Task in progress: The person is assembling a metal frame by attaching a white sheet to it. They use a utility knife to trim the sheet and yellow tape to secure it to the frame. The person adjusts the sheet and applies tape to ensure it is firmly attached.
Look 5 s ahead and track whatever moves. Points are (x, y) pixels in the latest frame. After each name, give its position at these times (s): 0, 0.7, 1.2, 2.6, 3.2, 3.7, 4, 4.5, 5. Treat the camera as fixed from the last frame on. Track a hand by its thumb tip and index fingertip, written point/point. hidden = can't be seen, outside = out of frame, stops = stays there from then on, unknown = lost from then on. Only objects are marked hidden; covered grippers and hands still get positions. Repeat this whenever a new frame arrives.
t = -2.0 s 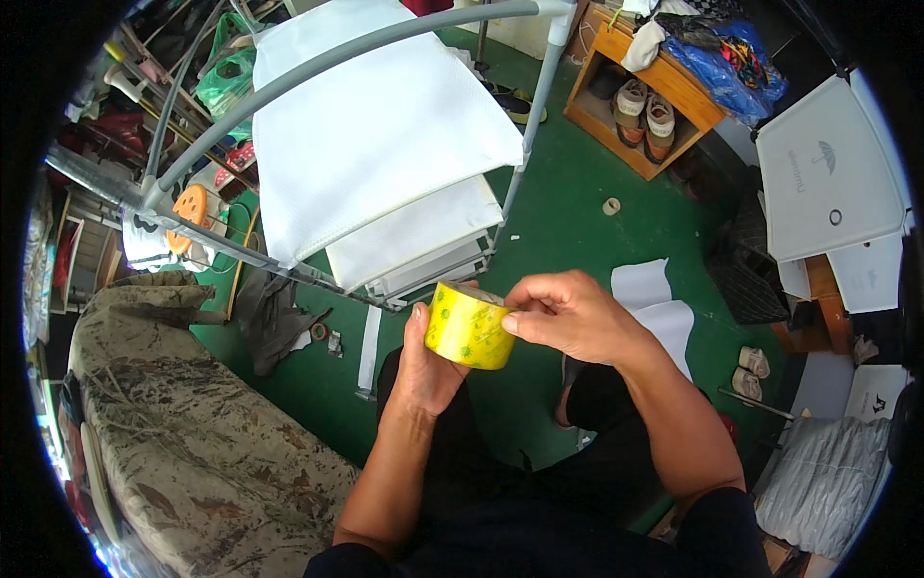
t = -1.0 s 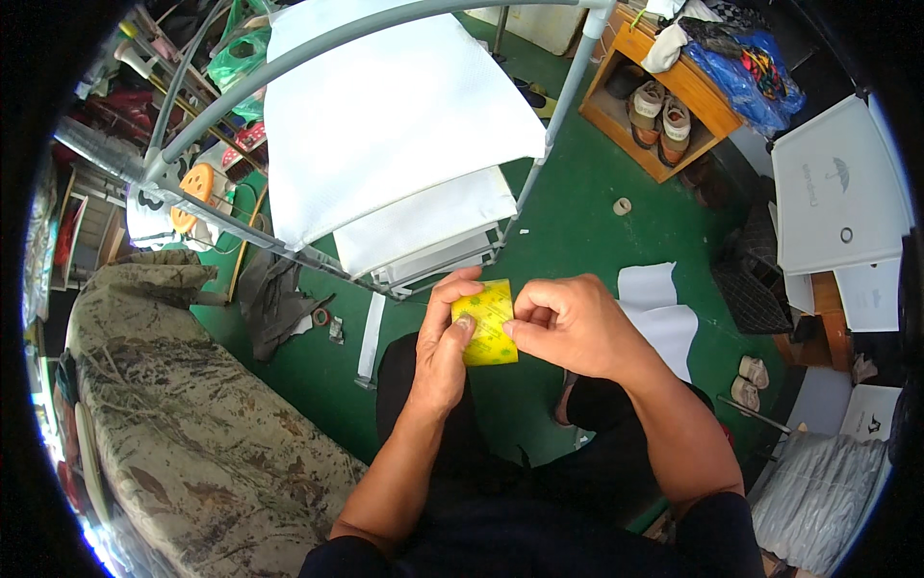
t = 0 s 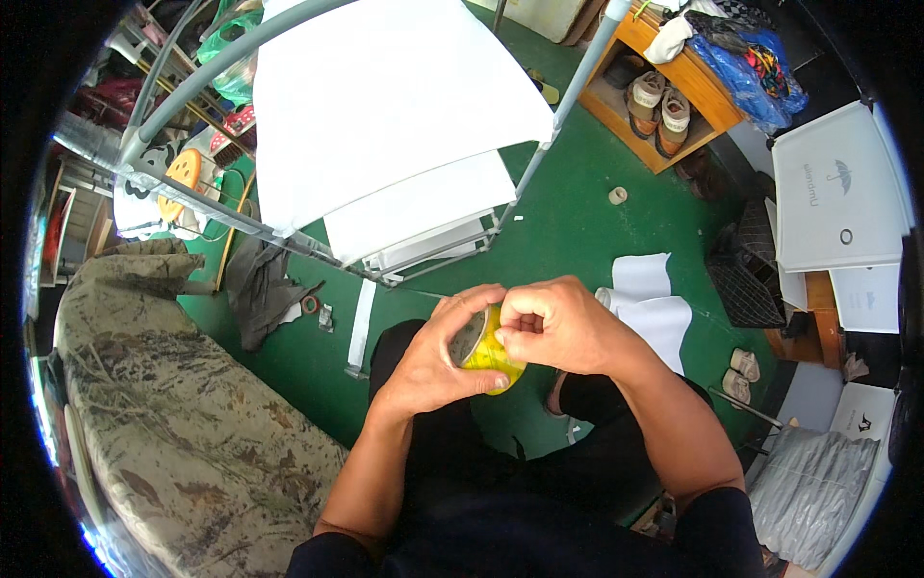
yellow tape roll: (485, 348) (480, 343) (484, 343) (487, 334) (486, 336) (486, 336) (484, 338) (481, 332) (489, 327)
left hand: (501, 383)/(500, 296) (500, 375)/(490, 292) (501, 374)/(496, 294) (506, 364)/(495, 282) (502, 368)/(494, 285) (504, 365)/(492, 284) (503, 363)/(492, 288) (502, 354)/(486, 280) (508, 353)/(493, 275)
right hand: (502, 340)/(517, 331) (494, 332)/(510, 323) (498, 331)/(510, 328) (500, 321)/(510, 316) (499, 322)/(509, 318) (500, 321)/(510, 320) (499, 322)/(506, 317) (502, 315)/(507, 310) (510, 318)/(520, 308)

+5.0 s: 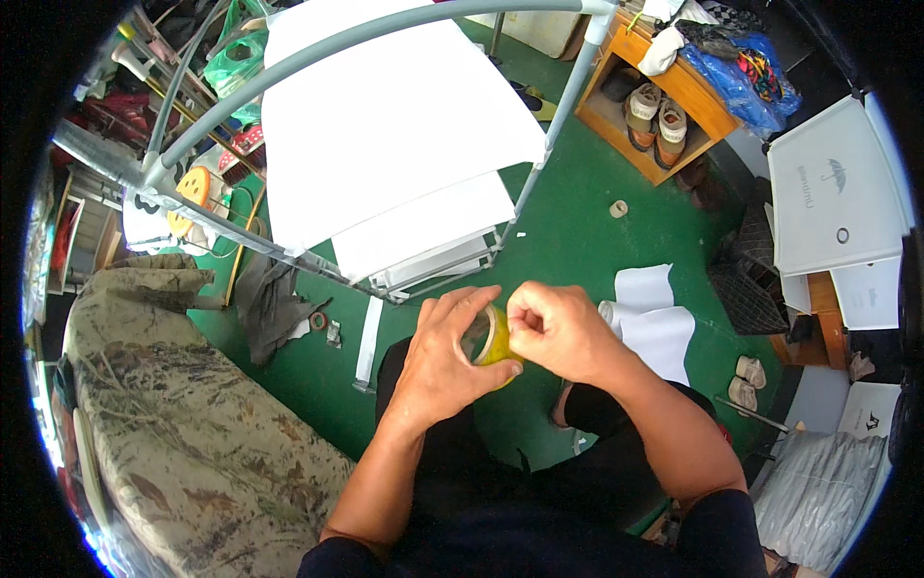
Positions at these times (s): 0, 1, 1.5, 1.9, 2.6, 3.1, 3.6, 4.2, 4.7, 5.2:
yellow tape roll: (489, 341) (491, 338) (505, 365) (528, 317) (593, 278) (583, 272) (617, 260) (617, 213) (605, 231) (508, 350)
metal rack with white sheet shelves: (397, 142) (397, 142) (397, 142) (397, 142) (398, 92) (382, 99) (374, 112) (420, 105) (453, 83) (503, 95)
left hand: (508, 366)/(493, 291) (509, 366)/(497, 292) (517, 388)/(499, 276) (437, 250)/(454, 205) (370, 222)/(392, 215) (220, 186)/(243, 186) (206, 173)/(219, 171) (196, 273)/(188, 250) (212, 187)/(200, 181) (311, 113)/(333, 97)
right hand: (509, 332)/(519, 322) (513, 337)/(524, 329) (545, 368)/(503, 316) (564, 326)/(542, 263) (619, 286)/(609, 237) (607, 279)/(598, 230) (642, 264)/(636, 220) (633, 203)/(620, 180) (616, 216)/(597, 195) (515, 331)/(494, 310)

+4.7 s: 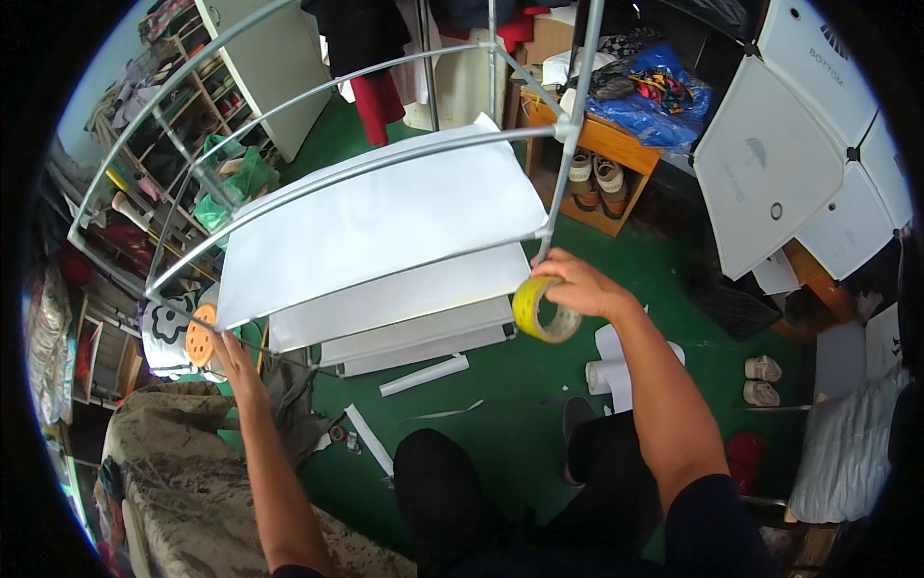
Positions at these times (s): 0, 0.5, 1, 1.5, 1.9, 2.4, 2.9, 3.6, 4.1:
yellow tape roll: (547, 309) (481, 432) (558, 402) (627, 388) (638, 422) stops
metal rack with white sheet shelves: (383, 231) (415, 239) (387, 271) (431, 274) (432, 258) (441, 251) (421, 248) (404, 254) (399, 267)
dark utility knife blade: hidden hidden hidden hidden (550, 403) (550, 403) (551, 405) (545, 378) (422, 389)
left hand: (225, 334)/(213, 327) (287, 276)/(302, 254) (413, 400)/(388, 372) (390, 397)/(377, 386) (371, 408)/(361, 395) (394, 411)/(384, 400) (406, 408)/(389, 397) (407, 415)/(397, 402) (407, 413)/(397, 399)
right hand: (551, 294)/(533, 280) (478, 415)/(460, 402) (570, 386)/(552, 364) (640, 387)/(643, 381) (650, 419)/(658, 414) (561, 417)/(563, 397) (559, 412)/(563, 399) (552, 391)/(552, 380) (443, 413)/(440, 393)

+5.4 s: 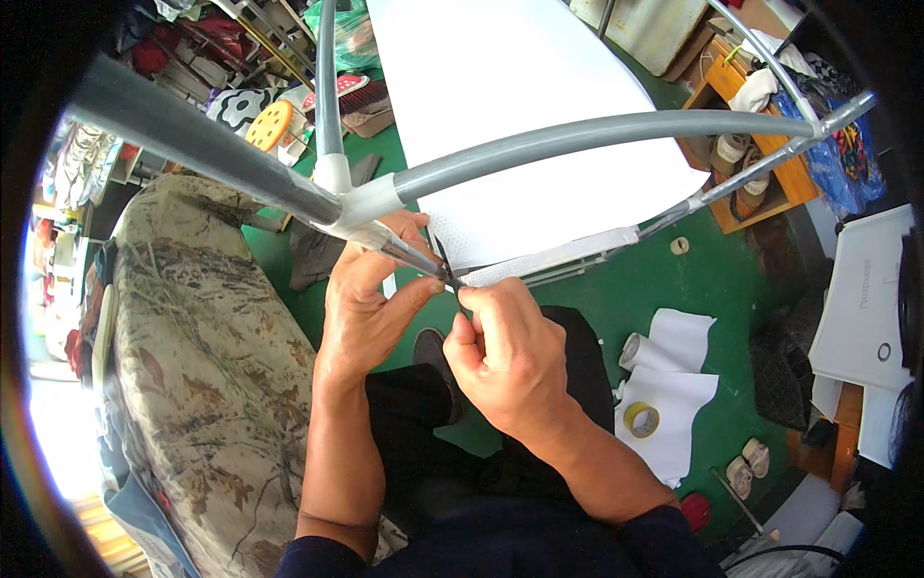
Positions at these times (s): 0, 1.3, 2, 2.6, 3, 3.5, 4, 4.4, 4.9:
metal rack with white sheet shelves: (527, 130) (523, 131) (522, 117) (511, 108) stops
dark utility knife blade: (450, 276) (486, 283) (516, 302) (733, 249) (728, 249) (729, 223) (733, 191) (718, 204) (730, 267)
left hand: (439, 289)/(434, 265) (433, 291)/(436, 266) (450, 283)/(433, 260) (657, 281)/(666, 243) (663, 292)/(675, 255) (672, 287)/(681, 250) (683, 255)/(698, 201) (683, 235)/(699, 183) (662, 245)/(689, 212)
right hand: (462, 320)/(468, 301) (492, 324)/(499, 305) (528, 339)/(535, 318) (737, 285)/(747, 265) (731, 285)/(741, 266) (752, 257)/(757, 246) (760, 182)/(755, 180) (743, 196)/(740, 196) (731, 274)/(740, 274)

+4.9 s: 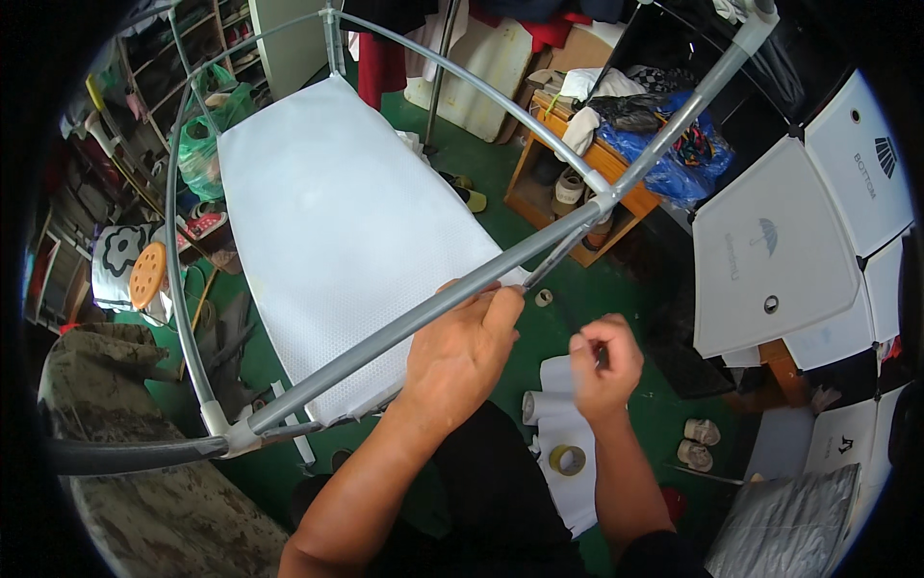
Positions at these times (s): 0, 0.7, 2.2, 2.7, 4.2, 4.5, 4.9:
yellow tape roll: (567, 460) (567, 460) (567, 460) hidden (533, 407) (512, 412) (510, 405)
dark utility knife blade: (572, 325) (530, 289) (535, 302) (545, 386) hidden hidden hidden
left hand: (500, 334)/(512, 302) (503, 332)/(510, 312) (505, 336)/(520, 300) (504, 342)/(521, 313) (537, 462)/(531, 425) (516, 457)/(517, 434) (514, 442)/(517, 409)
right hand: (576, 330)/(584, 327) (545, 315)/(552, 308) (548, 329)/(556, 323) (548, 397)/(549, 395) (548, 446)/(547, 432) (542, 443)/(561, 400) (541, 446)/(547, 422)

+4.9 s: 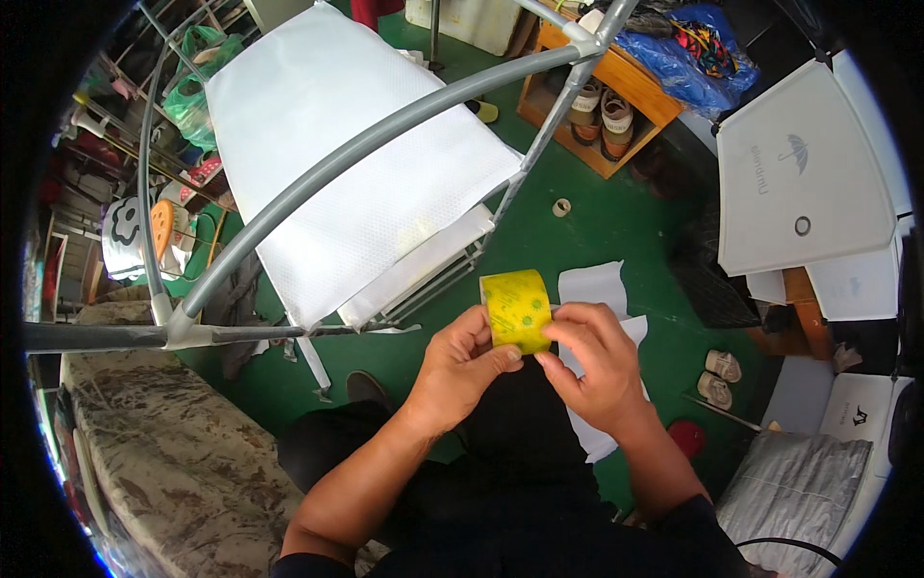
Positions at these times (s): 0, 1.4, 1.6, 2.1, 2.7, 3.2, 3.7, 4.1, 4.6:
yellow tape roll: (517, 311) (494, 294) (493, 295) (502, 300) (503, 302) (512, 303) (507, 311) stops
left hand: (517, 350)/(522, 313) (509, 341)/(513, 310) (507, 333)/(508, 306) (518, 351)/(520, 313) (503, 340)/(503, 296) (480, 317)/(498, 296) (467, 300)/(495, 301) (479, 311)/(501, 297) (477, 307)/(501, 297)
right hand: (547, 356)/(552, 327) (537, 320)/(520, 305) (537, 328)/(522, 306) (514, 337)/(519, 302) (534, 339)/(533, 301) (550, 349)/(548, 324) (551, 341)/(547, 313) (551, 335)/(543, 308) (550, 332)/(542, 312)

